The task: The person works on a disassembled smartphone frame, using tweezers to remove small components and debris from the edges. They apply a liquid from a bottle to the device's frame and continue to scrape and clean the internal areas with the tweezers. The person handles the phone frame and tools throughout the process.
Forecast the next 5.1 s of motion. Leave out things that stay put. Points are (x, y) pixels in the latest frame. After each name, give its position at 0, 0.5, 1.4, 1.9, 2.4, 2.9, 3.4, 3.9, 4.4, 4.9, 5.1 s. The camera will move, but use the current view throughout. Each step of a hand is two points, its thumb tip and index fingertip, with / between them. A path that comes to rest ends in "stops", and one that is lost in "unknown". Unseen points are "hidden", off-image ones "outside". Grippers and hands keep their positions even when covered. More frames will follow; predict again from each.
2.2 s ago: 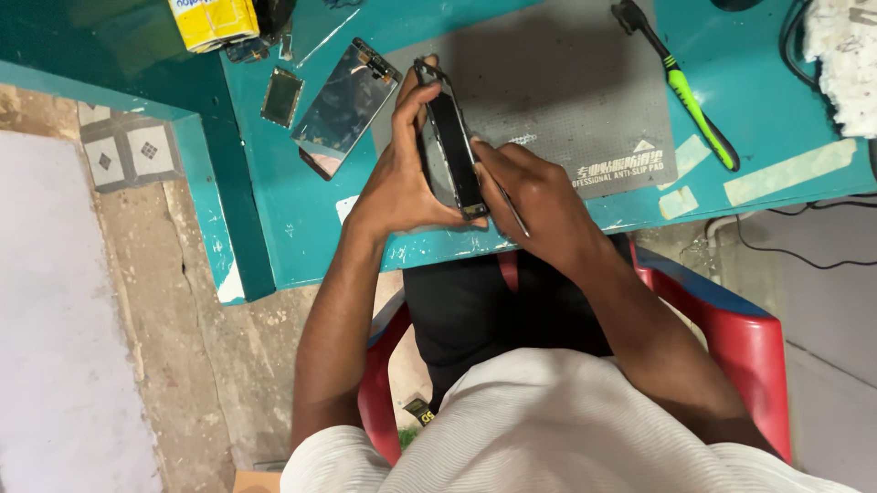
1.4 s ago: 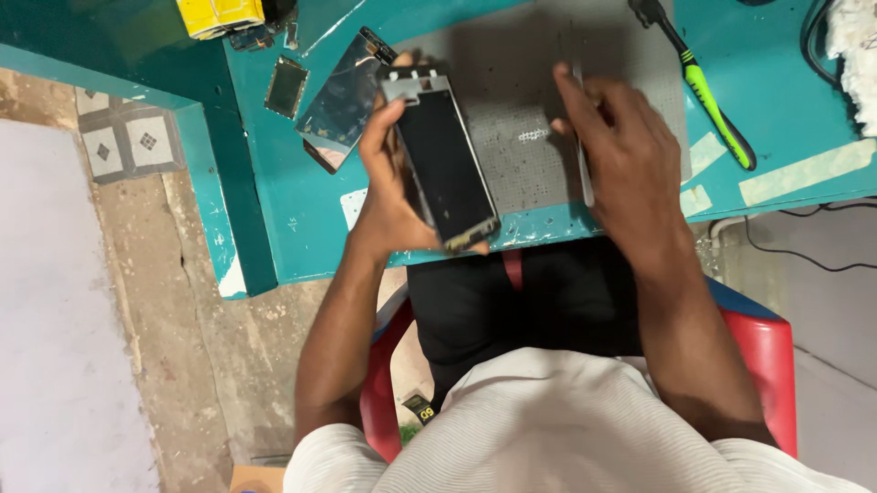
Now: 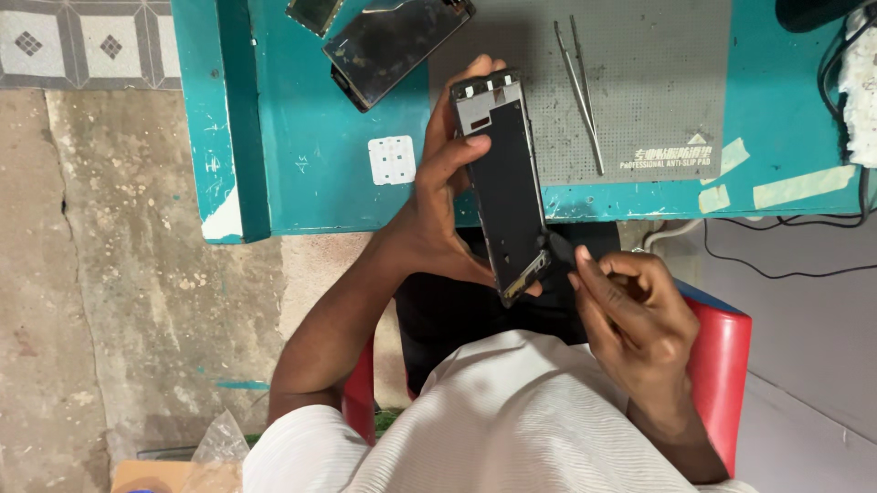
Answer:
black smartphone frame: (502, 185) (518, 201) (507, 200) (516, 208) (517, 250) (529, 250) (538, 253) (548, 264) stops
green and black toothbrush: (603, 290) (622, 189) (610, 185) (733, 85) (746, 73) stops
left hand: (531, 293)/(484, 142) (531, 313)/(496, 138) (518, 309)/(487, 124) (528, 319)/(493, 168) (532, 342)/(488, 261) (542, 351)/(499, 261) (535, 351)/(503, 263) (541, 357)/(514, 279) (531, 352)/(518, 283) (539, 362)/(512, 269) (540, 360)/(510, 266)
right hand: (578, 278)/(581, 253) (597, 153)/(604, 126) (576, 176)/(573, 143) (700, 87)/(737, 34) (552, 224)/(571, 191) (568, 221)/(580, 193) (577, 217)/(588, 193) (605, 201)/(592, 206) (608, 203)/(581, 199) stops

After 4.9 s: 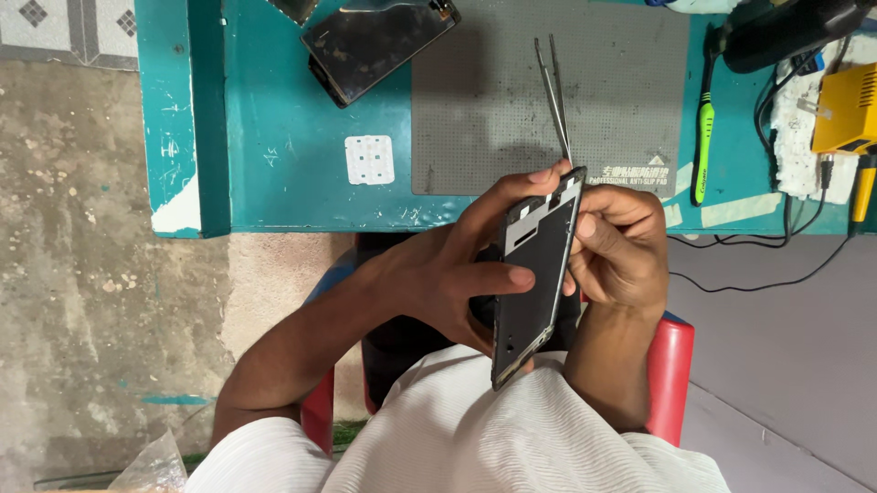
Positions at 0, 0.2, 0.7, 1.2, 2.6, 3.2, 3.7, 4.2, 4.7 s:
black smartphone frame: (536, 275) (535, 274) (534, 274) (533, 270) (530, 267) (522, 262) (526, 252) (527, 245) (525, 244)
left hand: (526, 373)/(529, 285) (526, 370)/(527, 281) (526, 369)/(533, 281) (524, 360)/(532, 275) (519, 367)/(525, 262) (515, 366)/(525, 226) (512, 366)/(520, 219) stops
right hand: (593, 218)/(570, 217) (590, 219)/(568, 215) (596, 216)/(571, 215) (588, 216)/(568, 215) (581, 214)/(561, 216) (576, 211)/(558, 208) (586, 198)/(574, 198) (592, 206)/(582, 205) (598, 198)/(591, 193)

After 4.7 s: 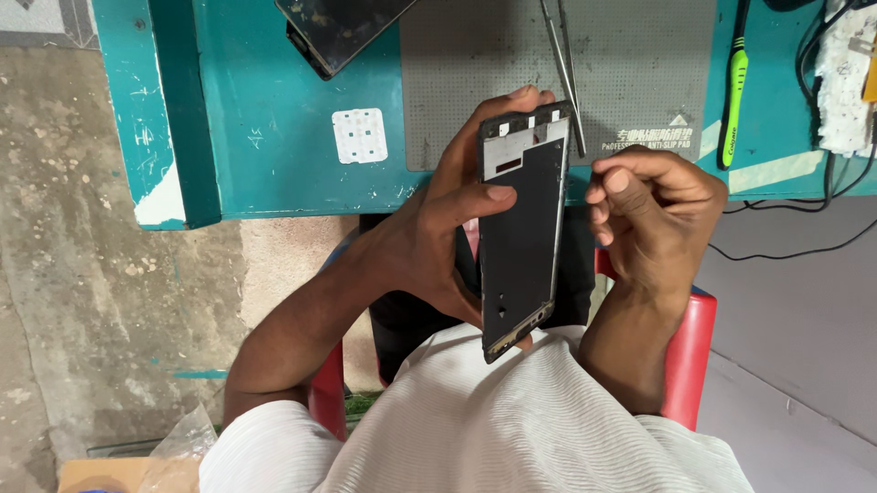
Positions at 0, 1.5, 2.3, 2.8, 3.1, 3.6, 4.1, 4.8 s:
black smartphone frame: (522, 230) (511, 159) (537, 156) (535, 153) (532, 157) (524, 157) (515, 153) (511, 152)
metal tweezers: (567, 71) (653, 128) (675, 183) (627, 187) (644, 186) (621, 204) (640, 265) (627, 251)
left hand: (517, 351)/(508, 200) (530, 251)/(526, 94) (553, 248)/(552, 85) (552, 247)/(542, 91) (543, 249)/(538, 92) (527, 259)/(534, 97) (520, 259)/(531, 92) (518, 259)/(523, 88)
right hand: (615, 169)/(607, 163) (642, 152)/(679, 121) (601, 170)/(624, 149) (576, 186)/(594, 164) (586, 181)/(609, 155) (567, 219)/(596, 173) (609, 261)/(628, 240) (603, 246)/(619, 230)

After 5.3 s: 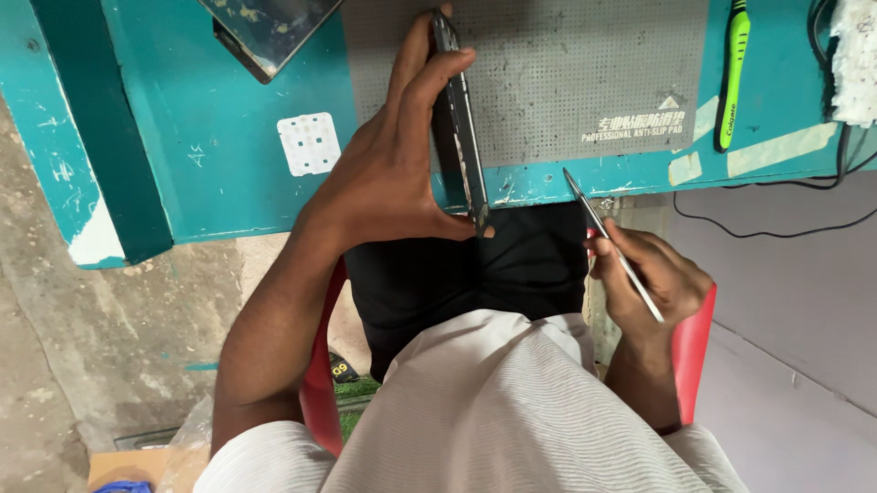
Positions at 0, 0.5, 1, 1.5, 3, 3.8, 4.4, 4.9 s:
metal tweezers: (614, 246) (594, 219) (634, 231) (629, 209) (597, 252) (610, 246) (613, 244) (600, 248)
right hand: (602, 234)/(612, 220) (596, 209)/(577, 211) (647, 227)/(615, 235) (644, 207)/(610, 221) (593, 244)/(597, 232) (605, 228)/(608, 226) (606, 233)/(598, 229) (595, 236)/(589, 233)

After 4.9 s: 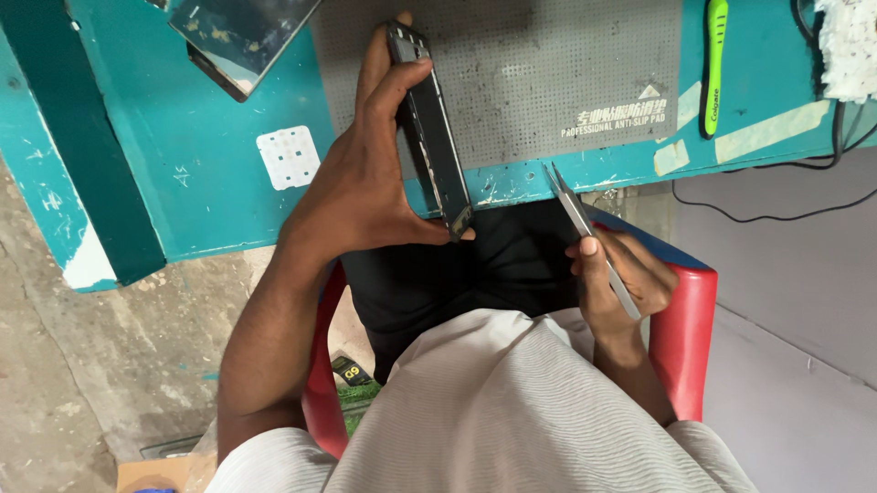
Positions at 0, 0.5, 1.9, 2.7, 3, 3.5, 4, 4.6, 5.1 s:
metal tweezers: (595, 242) (607, 236) (504, 188) (496, 184) (499, 178) (495, 188) (497, 184) (489, 179) (497, 178)
right hand: (588, 231)/(584, 227) (607, 228)/(593, 230) (485, 187)/(493, 154) (479, 181)/(485, 148) (483, 174)/(490, 145) (478, 182)/(486, 153) (482, 175)/(489, 149) (475, 173)/(481, 142) (484, 171)/(488, 146)

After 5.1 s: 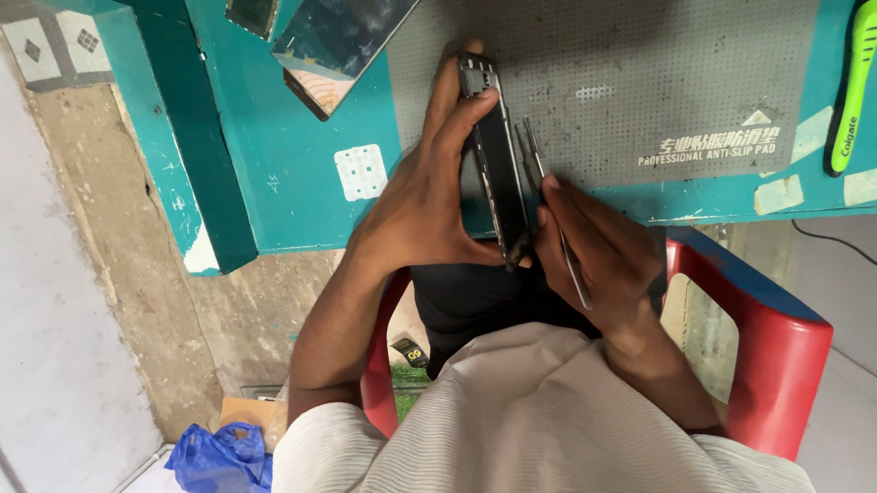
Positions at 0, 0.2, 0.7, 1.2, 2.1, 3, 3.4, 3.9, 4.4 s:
metal tweezers: (558, 216) (555, 216) (552, 216) (551, 213) (550, 209) (555, 195) (566, 194) (565, 201) (561, 195)
right hand: (545, 205)/(551, 182) (543, 206)/(548, 184) (540, 205)/(545, 182) (538, 204)/(546, 180) (537, 201)/(545, 177) (538, 184)/(546, 157) (553, 181)/(560, 155) (552, 189)/(555, 165) (547, 187)/(553, 161)

